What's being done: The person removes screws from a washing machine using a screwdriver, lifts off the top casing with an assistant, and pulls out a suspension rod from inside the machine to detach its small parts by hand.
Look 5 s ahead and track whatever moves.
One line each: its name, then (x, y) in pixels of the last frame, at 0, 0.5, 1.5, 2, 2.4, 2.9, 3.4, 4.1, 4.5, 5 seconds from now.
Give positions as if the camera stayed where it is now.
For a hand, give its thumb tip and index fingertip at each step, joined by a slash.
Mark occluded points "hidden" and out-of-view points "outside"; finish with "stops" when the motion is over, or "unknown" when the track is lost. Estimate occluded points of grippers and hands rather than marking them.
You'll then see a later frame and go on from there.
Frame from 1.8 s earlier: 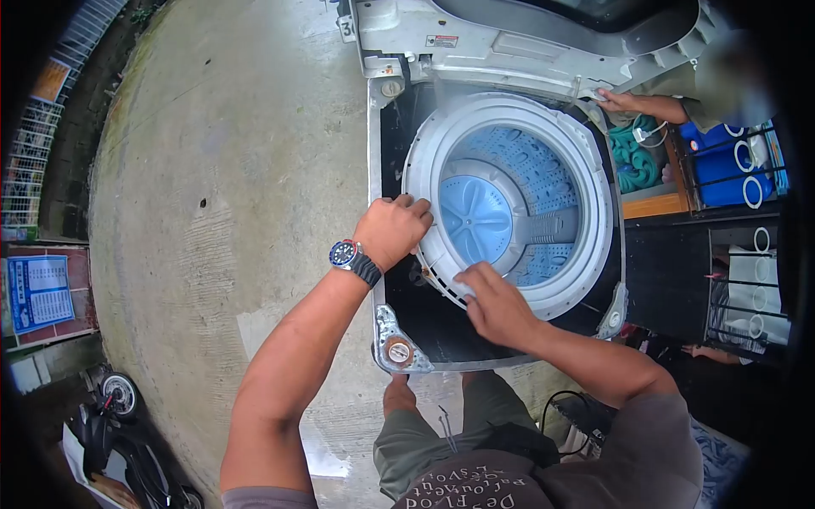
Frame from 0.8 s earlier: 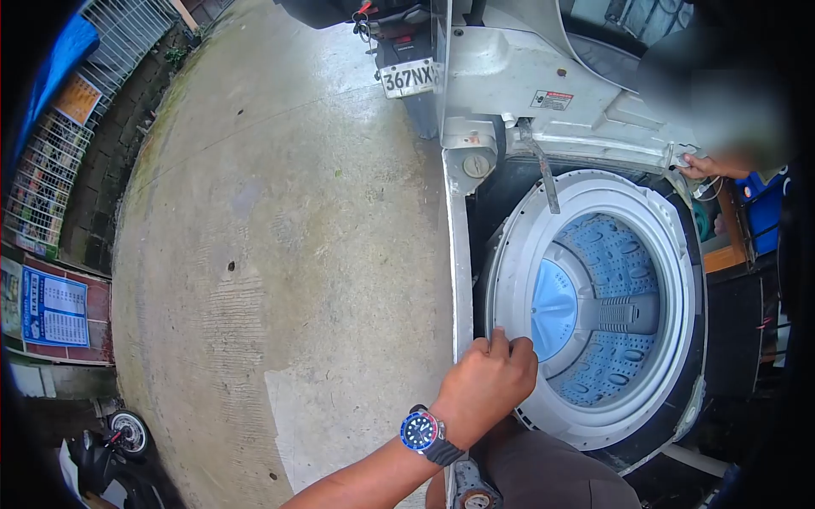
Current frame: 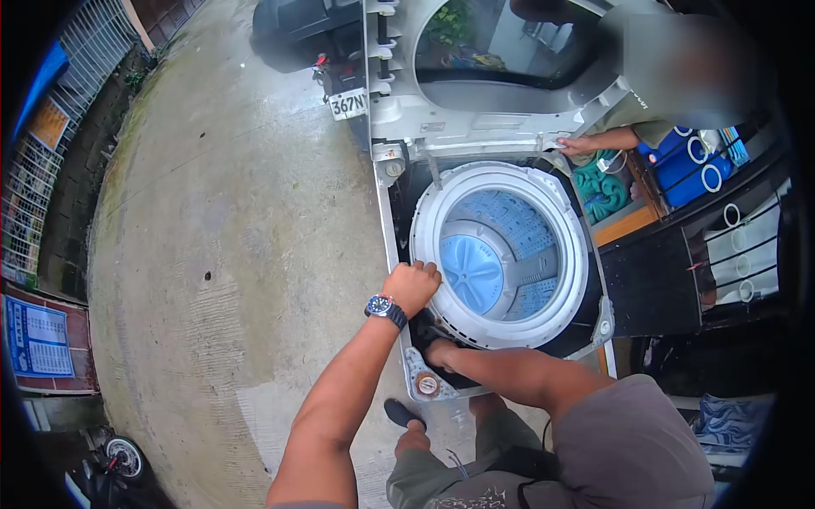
metal suspension rod with white damper: hidden (483, 355) (584, 351) (630, 309) (619, 238) (601, 205) (591, 221) (524, 252) (509, 248) (511, 259)
stubby blue-and-black screwdriver: hidden hidden (453, 293) (441, 300) (434, 310) (439, 306) (436, 306) (433, 305) (425, 309) (426, 312)
white washer tub with blue pulsator: (499, 255) (515, 267) (513, 268) (511, 270) (508, 269) (516, 271) (512, 272) (511, 271) (525, 262) (524, 256)
left hand: (428, 293)/(428, 281) (426, 306)/(429, 282) (462, 305)/(459, 296) (452, 303)/(449, 302) (443, 316)/(442, 300) (449, 308)/(441, 288) (445, 308)/(437, 288) (440, 313)/(434, 288) stops
right hand: (422, 351)/(429, 352) (507, 332)/(500, 325) (668, 307)/(686, 289) (719, 235)/(736, 193) (726, 128)/(730, 92) (636, 134)/(641, 117) (605, 156)/(606, 142) (537, 237)/(539, 230) (525, 231)/(528, 226) (533, 242)/(533, 238)

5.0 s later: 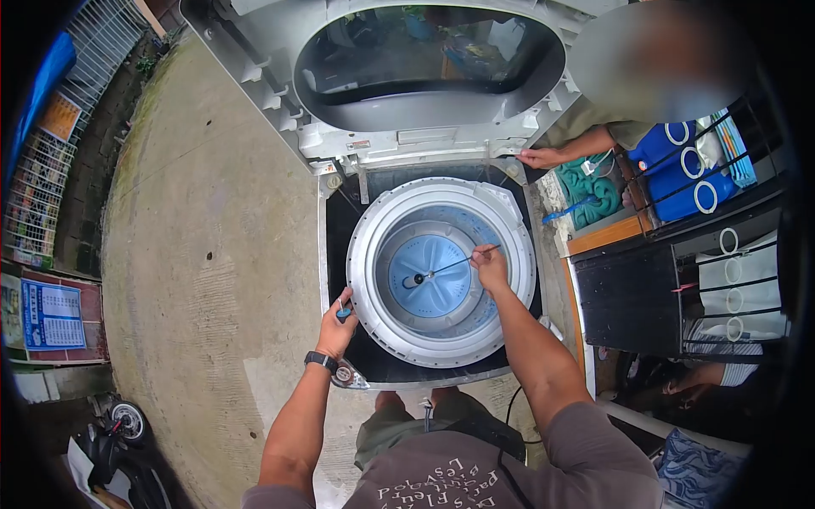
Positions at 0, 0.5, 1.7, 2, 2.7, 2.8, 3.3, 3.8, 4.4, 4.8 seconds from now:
metal suspension rod with white damper: (448, 267) (448, 267) (457, 285) (459, 279) (463, 293) (462, 296) (449, 295) (446, 292) (391, 269) (398, 269)
stubby blue-and-black screwdriver: (344, 313) (353, 315) (372, 308) (366, 310) (419, 311) (425, 305) hidden hidden (409, 305) (409, 305)
white washer tub with blue pulsator: (441, 272) (430, 276) (427, 289) (427, 284) stops
left hand: (356, 316)/(351, 290) (360, 322)/(364, 298) (383, 310)/(383, 302) (380, 310)/(377, 302) (418, 300)/(414, 299) (418, 300)/(416, 302) (430, 300)/(430, 296) (471, 299)/(470, 287) (363, 242)/(364, 249) (373, 249)/(365, 257)
right hand: (473, 253)/(474, 249) (470, 258)/(474, 257) (473, 285)/(479, 284) (478, 271)/(481, 268) (478, 289)/(479, 283) (477, 290)/(479, 284) (474, 297)/(476, 293) (462, 297)/(464, 289) (528, 299)/(529, 287) (580, 270)/(582, 258)

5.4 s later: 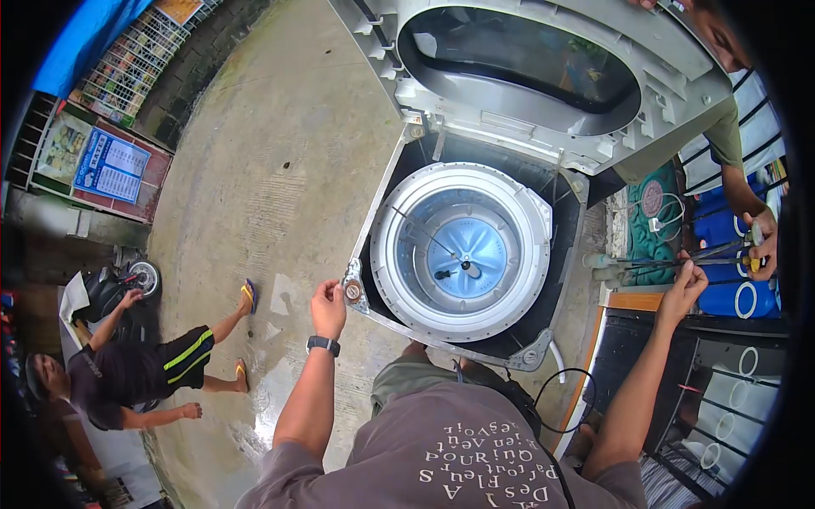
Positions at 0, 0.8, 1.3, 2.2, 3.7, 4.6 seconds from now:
metal suspension rod with white damper: (432, 238) (432, 238) (432, 238) (432, 238) (439, 263) (422, 248)
left hand: (342, 283)/(337, 277) (355, 296)/(351, 286) (355, 301)/(351, 286) (351, 301)/(350, 283) (398, 222)/(406, 219) (335, 208)/(346, 202)
right hand: (689, 262)/(689, 265) (653, 282)/(669, 273) (664, 284)/(663, 268) (419, 236)/(420, 224) (382, 209)/(382, 203) (313, 202)/(315, 193)

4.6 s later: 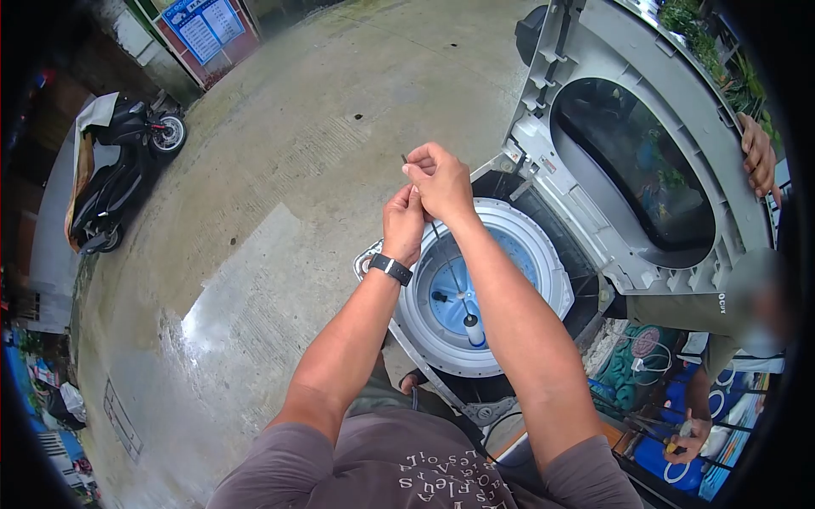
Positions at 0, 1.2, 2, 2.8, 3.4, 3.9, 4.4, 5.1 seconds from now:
metal suspension rod with white damper: (448, 265) (438, 271) (389, 199) (354, 246) (354, 258) (352, 272) (385, 273) (363, 284)
small rust-stained round cap: (370, 266) (370, 266) (370, 266) (369, 267) (371, 270) (462, 247) (487, 262) (443, 291)
left hand: (419, 185)/(431, 186) (395, 203)/(410, 193) (310, 152)/(363, 164) (356, 240)/(357, 256) (351, 246)/(359, 255) (390, 253)/(403, 259) (447, 263)/(453, 267) (448, 291)/(439, 284)
right hand: (408, 167)/(414, 160) (384, 191)/(391, 182) (500, 278)/(510, 247) (373, 280)/(379, 269) (367, 271)/(375, 259) (467, 255)/(460, 223) (502, 269)/(489, 237) (447, 307)/(465, 282)

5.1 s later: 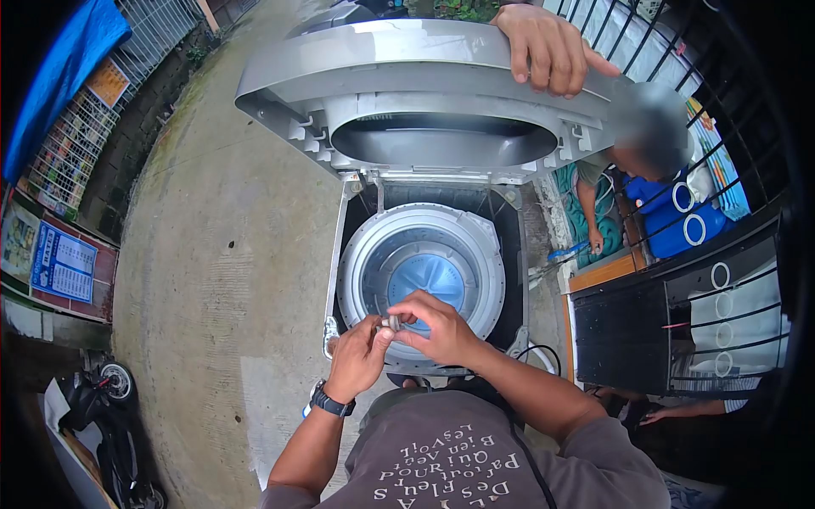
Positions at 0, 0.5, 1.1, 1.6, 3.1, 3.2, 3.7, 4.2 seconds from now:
metal suspension rod with white damper: (346, 364) (365, 329) (336, 346) (335, 344) (342, 359) (340, 361) (315, 355) (323, 373)
small rust-stained round cap: (392, 324) (383, 318) (352, 330) (350, 327) (396, 331) (397, 329) (390, 308) (394, 322)
left hand: (390, 327)/(384, 325) (386, 318)/(378, 322) (358, 330)/(349, 337) (357, 328)/(348, 334) (402, 333)/(391, 331) (404, 330)/(391, 330) (397, 313)/(382, 310) (401, 331)/(386, 326)
right hand: (400, 335)/(395, 311) (426, 73)/(407, 9) (429, 86)/(424, 40) (427, 74)/(402, 18) (430, 89)/(410, 24) (430, 87)/(410, 25) (428, 96)/(404, 28) (432, 120)/(409, 50)

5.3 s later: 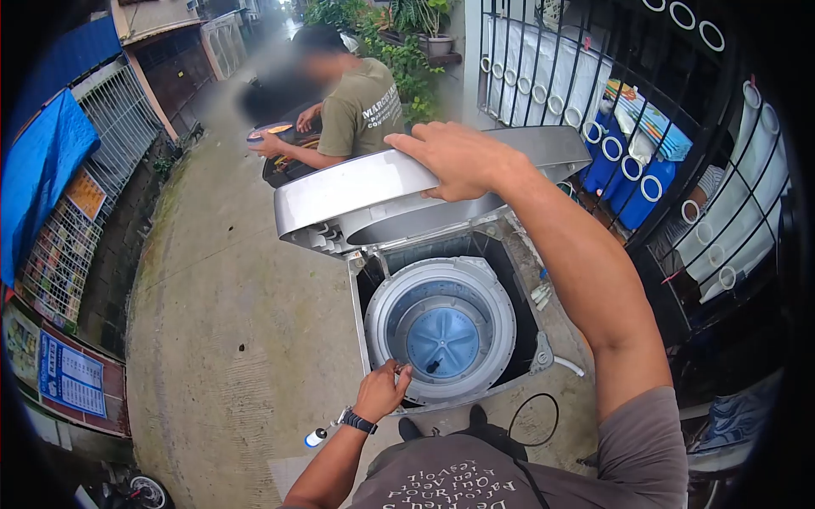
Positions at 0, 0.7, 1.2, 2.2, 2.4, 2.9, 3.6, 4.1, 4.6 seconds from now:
metal suspension rod with white damper: (353, 406) (363, 399) (364, 397) (345, 387) (348, 383) (342, 348) (336, 343) (333, 331) (325, 322)
small rust-stained round cap: (404, 369) (409, 366) (408, 365) (383, 350) (375, 349) (356, 321) (349, 311) (347, 297) (350, 243)
gray washer top casing with window lid: (427, 191) (436, 194) (432, 194) (416, 191) (413, 191) stops
left hand: (411, 369)/(398, 372) (416, 367)/(403, 368) (414, 366)/(402, 367) (385, 352)/(377, 347) (378, 354)/(373, 346) (361, 332)/(355, 317) (350, 319)/(347, 306) (350, 305)/(352, 293) (339, 255)/(362, 239)

